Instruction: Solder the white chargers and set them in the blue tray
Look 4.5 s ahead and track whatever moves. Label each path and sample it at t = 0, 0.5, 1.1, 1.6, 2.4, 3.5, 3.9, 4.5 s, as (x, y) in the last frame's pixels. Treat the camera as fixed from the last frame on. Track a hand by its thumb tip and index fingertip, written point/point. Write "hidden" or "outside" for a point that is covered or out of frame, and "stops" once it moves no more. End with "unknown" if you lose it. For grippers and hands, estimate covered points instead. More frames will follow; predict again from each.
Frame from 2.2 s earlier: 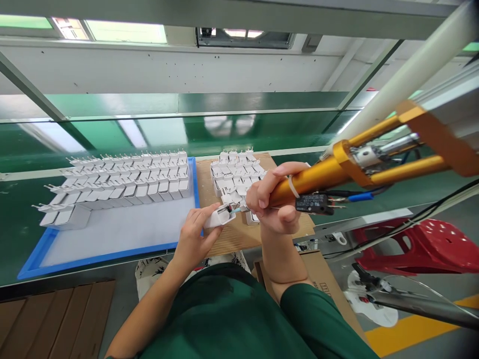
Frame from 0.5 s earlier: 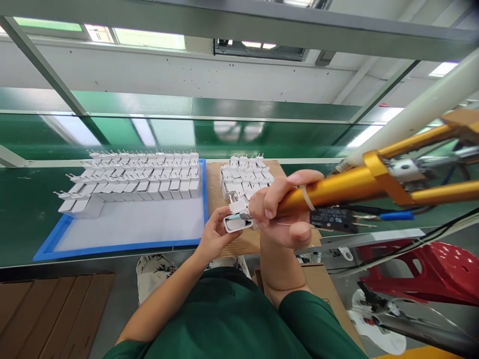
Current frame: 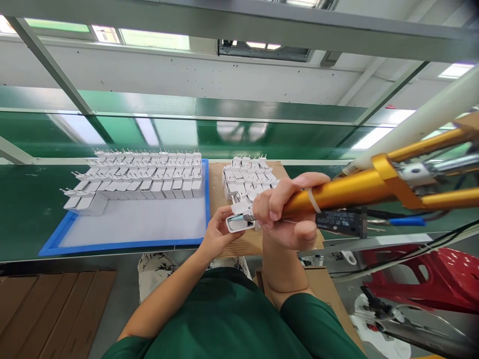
left hand: (247, 231)/(237, 212) (247, 231)/(237, 212) (246, 231)/(235, 212) (242, 231)/(233, 213) (240, 220)/(238, 210) (241, 226)/(243, 213) (243, 228)/(244, 216) (246, 229)/(244, 220)
right hand: (304, 235)/(298, 190) (304, 232)/(301, 190) (306, 228)/(301, 189) (321, 253)/(305, 193) (342, 244)/(312, 190) (338, 240)/(313, 188) (338, 236)/(311, 189) (335, 239)/(307, 186)

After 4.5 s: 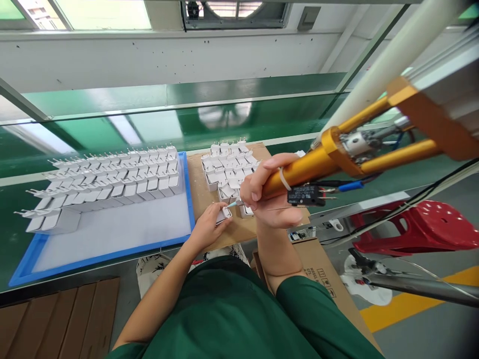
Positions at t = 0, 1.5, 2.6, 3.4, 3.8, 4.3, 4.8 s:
gold dispensing tool with blue tip: (329, 157) (328, 156) (325, 156) (327, 157) (326, 156) (324, 157) (283, 176)
white charger: (223, 215) (226, 217) (227, 217) (227, 219) (229, 218) (230, 223) (99, 215)
left hand: (231, 218)/(229, 209) (234, 216)/(230, 208) (238, 218)/(235, 212) (230, 219)/(234, 213) (230, 217)/(236, 217) (232, 232)/(237, 219) (110, 219)/(103, 207)
right hand: (298, 222)/(268, 168) (295, 217)/(272, 168) (293, 215)/(269, 167) (293, 213)/(270, 168) (294, 211)/(271, 166) (301, 212)/(275, 171) (275, 197)/(277, 159)

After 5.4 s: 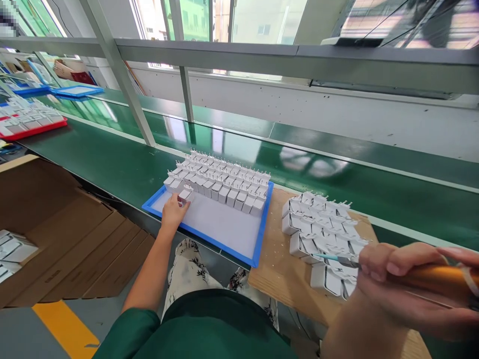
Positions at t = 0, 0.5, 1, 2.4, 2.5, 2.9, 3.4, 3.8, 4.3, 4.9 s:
gold dispensing tool with blue tip: (463, 285) (463, 287) (461, 288) (468, 289) (469, 287) outside outside outside outside outside
white charger: (326, 278) (326, 278) (326, 278) (326, 278) (326, 278) (326, 278) (313, 273) (301, 270) (300, 267) (301, 261)
left hand: (189, 202)/(182, 196) (186, 198)/(178, 189) (186, 195)/(187, 189) (185, 194)/(182, 185) (185, 194)/(183, 184) (192, 193)/(185, 183) (329, 305)/(325, 268) (295, 280)/(302, 265) (292, 262)/(297, 257) (296, 273)/(299, 250)
right hand: outside/(459, 255) outside/(459, 258) outside/(457, 259) outside/(451, 258) outside/(450, 258) outside/(458, 264) outside/(474, 282) outside outside outside/(478, 291)

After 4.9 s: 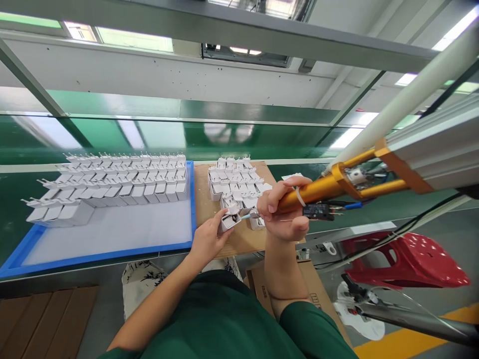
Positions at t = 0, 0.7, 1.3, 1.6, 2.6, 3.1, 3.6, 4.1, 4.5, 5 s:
white charger: (229, 218) (232, 221) (232, 221) (231, 220) (234, 221) stops
left hand: (229, 229)/(227, 210) (230, 229)/(231, 206) (230, 229)/(231, 207) (230, 229)/(230, 207) (239, 231)/(230, 211) (244, 230)/(234, 210) stops
right hand: (305, 221)/(288, 188) (298, 217)/(287, 185) (299, 219)/(286, 185) (299, 219)/(287, 184) (297, 230)/(283, 189) (295, 227)/(283, 187) (299, 224)/(281, 189) stops

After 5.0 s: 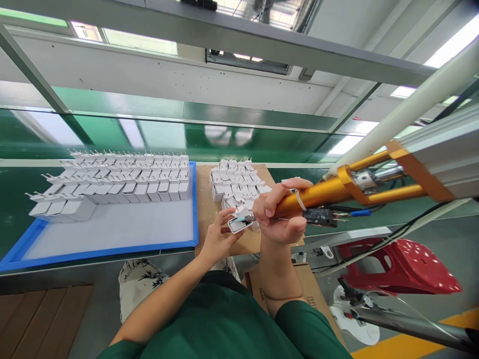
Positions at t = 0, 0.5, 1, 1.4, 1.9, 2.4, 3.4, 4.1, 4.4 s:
white charger: (239, 222) (240, 222) (233, 222) (230, 217) (230, 214) (230, 217) stops
left hand: (244, 230)/(236, 211) (243, 231)/(236, 212) (234, 231)/(233, 213) (232, 221)/(230, 211) (227, 218)/(230, 211) (228, 221)/(229, 211) (230, 223)/(229, 214) (226, 223)/(232, 213) (226, 222)/(228, 213)
right hand: (302, 221)/(286, 189) (301, 221)/(286, 188) (313, 231)/(290, 187) (317, 232)/(294, 190) (319, 229)/(295, 189) (320, 231)/(297, 189) (321, 228)/(295, 189) (317, 226)/(294, 188) (315, 225)/(294, 188)

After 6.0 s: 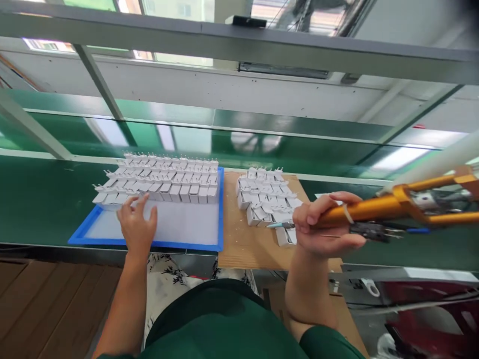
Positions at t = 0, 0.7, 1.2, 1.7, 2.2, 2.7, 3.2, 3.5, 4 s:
gold dispensing tool with blue tip: (397, 204) (415, 212) (413, 214) (415, 216) (414, 214) (400, 202) (397, 204) (396, 204) (400, 206)
white charger: (254, 215) (247, 211) (256, 235) (255, 234) (256, 233) (260, 234) (264, 225) stops
left hand: (160, 207)/(154, 196) (251, 225)/(248, 210) (259, 245)/(253, 223) (245, 235)/(251, 225) (252, 236)/(247, 219) (260, 243)/(256, 223) (261, 234)/(260, 212) stops
right hand: (364, 241)/(337, 198) (378, 253)/(348, 207) (376, 251)/(346, 207) (375, 253)/(346, 208) (374, 252)/(346, 207) (358, 240)/(337, 199) (354, 239)/(336, 199) (354, 239)/(331, 198) (352, 239)/(336, 200)

